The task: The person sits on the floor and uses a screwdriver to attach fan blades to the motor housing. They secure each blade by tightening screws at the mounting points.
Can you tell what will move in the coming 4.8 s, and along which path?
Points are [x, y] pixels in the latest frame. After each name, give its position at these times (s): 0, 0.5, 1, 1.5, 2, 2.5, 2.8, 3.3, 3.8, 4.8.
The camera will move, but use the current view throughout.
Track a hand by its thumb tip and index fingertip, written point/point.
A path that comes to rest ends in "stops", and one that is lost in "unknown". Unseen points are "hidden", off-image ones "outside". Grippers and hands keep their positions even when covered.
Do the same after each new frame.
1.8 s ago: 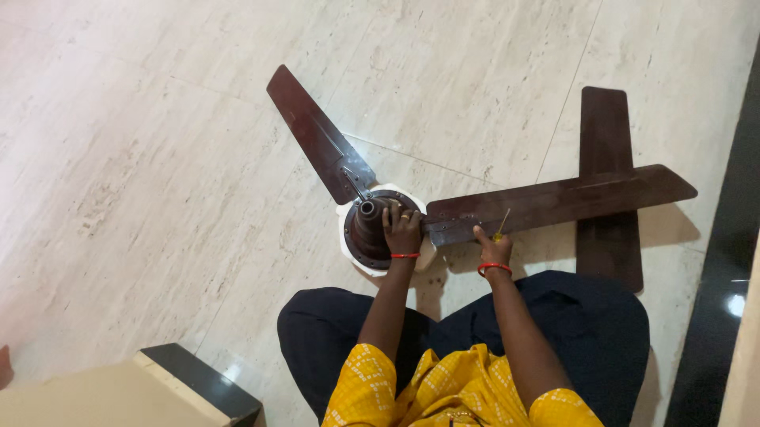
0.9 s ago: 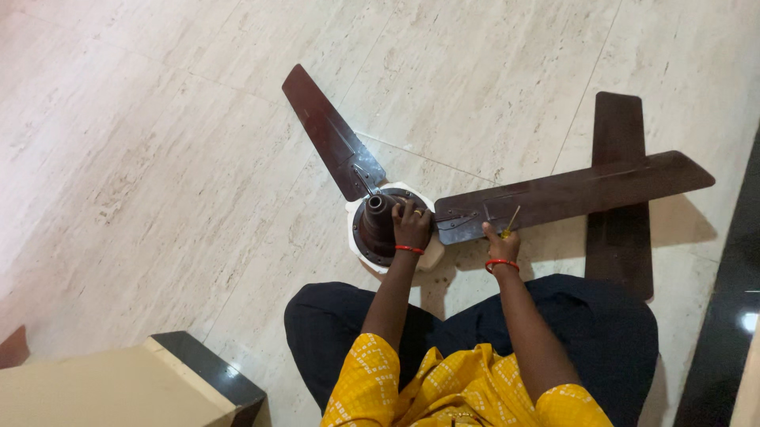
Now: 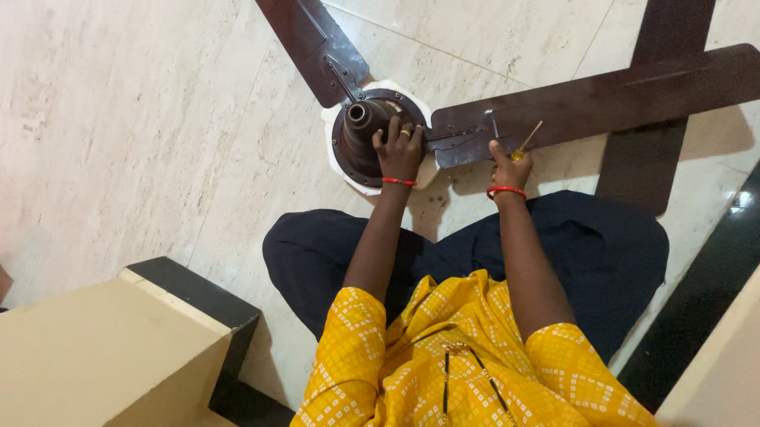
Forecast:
yellow-handled screwdriver: [524, 145] [523, 144] [523, 146] [521, 148] [524, 149] [512, 150] [506, 149] stops
dark brown fan blade: [596, 104] [597, 104] [599, 111] [601, 110] [599, 105] [590, 113] [575, 115] [572, 114] stops
right hand: [490, 143]/[507, 147] [492, 142]/[507, 148] [492, 143]/[508, 151] [492, 146]/[504, 151] [493, 146]/[509, 153] [483, 145]/[496, 154] [478, 138]/[493, 151] stops

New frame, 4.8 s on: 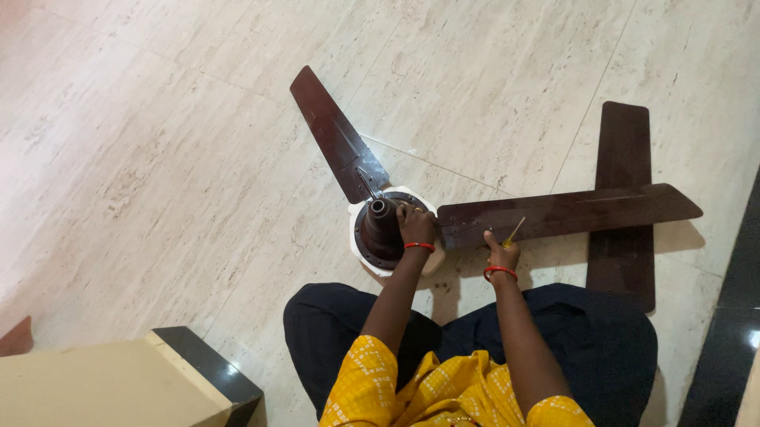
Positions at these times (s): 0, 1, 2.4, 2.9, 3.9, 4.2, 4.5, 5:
yellow-handled screwdriver: [512, 236] [524, 237] [493, 247] [447, 218] [536, 239] [532, 237] [532, 231] [513, 233]
dark brown fan blade: [568, 215] [580, 215] [550, 217] [548, 217] [562, 213] [569, 215] [565, 212] [552, 212]
left hand: [430, 214]/[431, 219] [427, 234]/[432, 222] [449, 252]/[441, 226] [454, 254]/[444, 229] [458, 255]/[451, 233] [458, 255]/[451, 233] [450, 247]/[443, 231] [440, 243]/[435, 226]
right hand: [484, 228]/[498, 238] [495, 230]/[514, 231] [478, 245]/[484, 261] [443, 221]/[441, 216] [521, 236]/[524, 234] [514, 233]/[514, 231] [510, 227]/[512, 225] [493, 226]/[496, 224]

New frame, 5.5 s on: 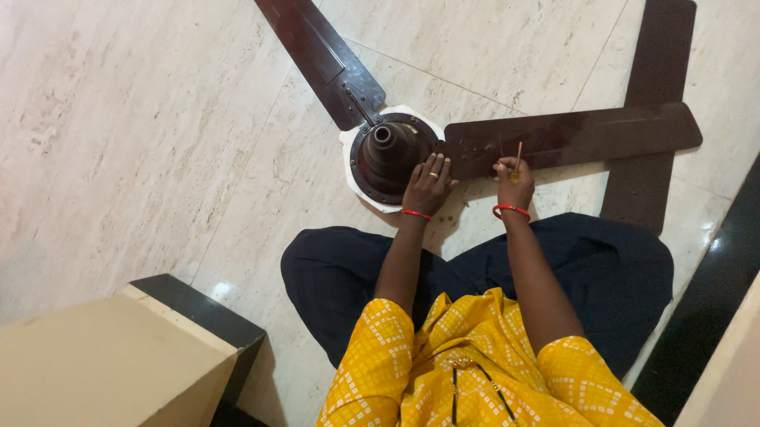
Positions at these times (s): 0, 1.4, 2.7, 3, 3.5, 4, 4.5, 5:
yellow-handled screwdriver: [517, 167] [446, 153] hidden hidden hidden hidden [475, 139] [459, 141]
dark brown fan blade: [571, 139] [560, 150] [558, 144] [557, 146] [559, 145] [559, 144] [566, 138] [570, 133]
right hand: [499, 162]/[502, 158] [431, 151]/[440, 149] [429, 148]/[437, 144] [426, 148]/[438, 148] [434, 144]/[433, 145] [423, 145]/[439, 143] [473, 149]/[473, 136] [466, 143]/[464, 138]

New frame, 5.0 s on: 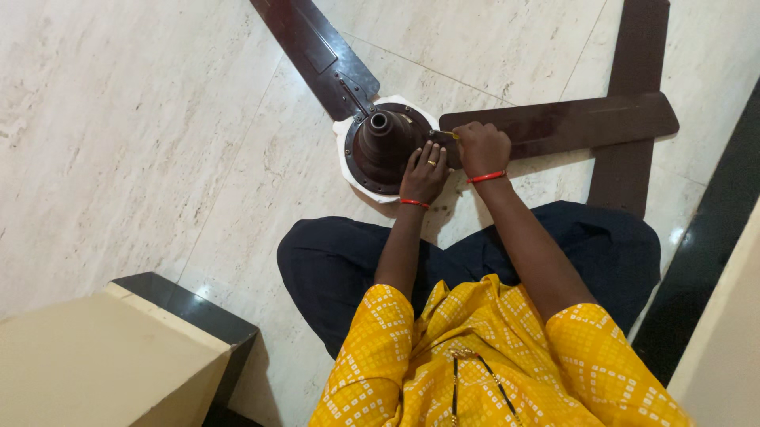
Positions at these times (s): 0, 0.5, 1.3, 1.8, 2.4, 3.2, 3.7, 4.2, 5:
yellow-handled screwdriver: [451, 135] [444, 133] [433, 130] [431, 129] [433, 123] [430, 128] stops
right hand: [458, 137]/[457, 132] [449, 130]/[449, 130] [435, 133]/[431, 110] [426, 113]/[425, 88] [433, 107]/[437, 101] [427, 115]/[427, 111] [428, 112]/[431, 105] [422, 117]/[435, 115] [423, 114]/[433, 108]

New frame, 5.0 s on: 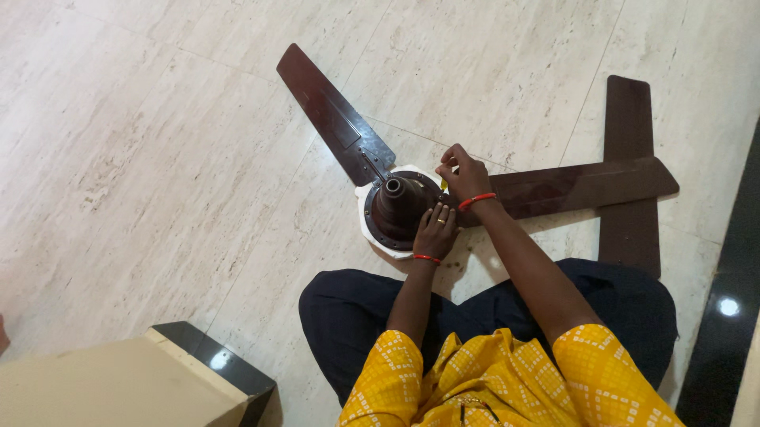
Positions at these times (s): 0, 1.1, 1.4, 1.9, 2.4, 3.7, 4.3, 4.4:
yellow-handled screwdriver: [444, 184] [457, 181] [458, 181] [461, 191] [473, 215] [485, 216] [466, 205] [479, 192]
right hand: [436, 170]/[445, 165] [460, 169]/[462, 162] [462, 176]/[462, 163] [456, 188]/[455, 185] [443, 199]/[446, 199] [439, 202]/[449, 199] [453, 198]/[460, 193] [477, 188]/[483, 184]

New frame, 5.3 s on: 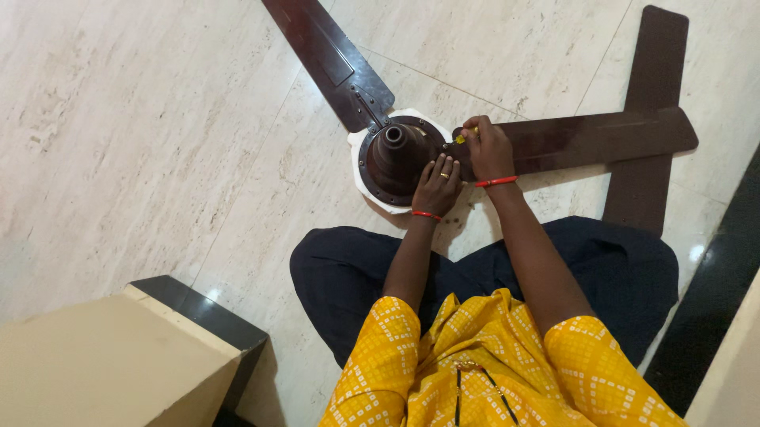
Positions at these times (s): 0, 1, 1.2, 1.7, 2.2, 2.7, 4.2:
yellow-handled screwdriver: [461, 139] [446, 144] [446, 142] [444, 142] [443, 136] [446, 133] [444, 141]
right hand: [463, 131]/[470, 125] [442, 135]/[449, 127] [437, 128]/[460, 133] [432, 129]/[453, 134] [438, 129]/[438, 109] [447, 121]/[448, 107] [440, 132]/[438, 123]

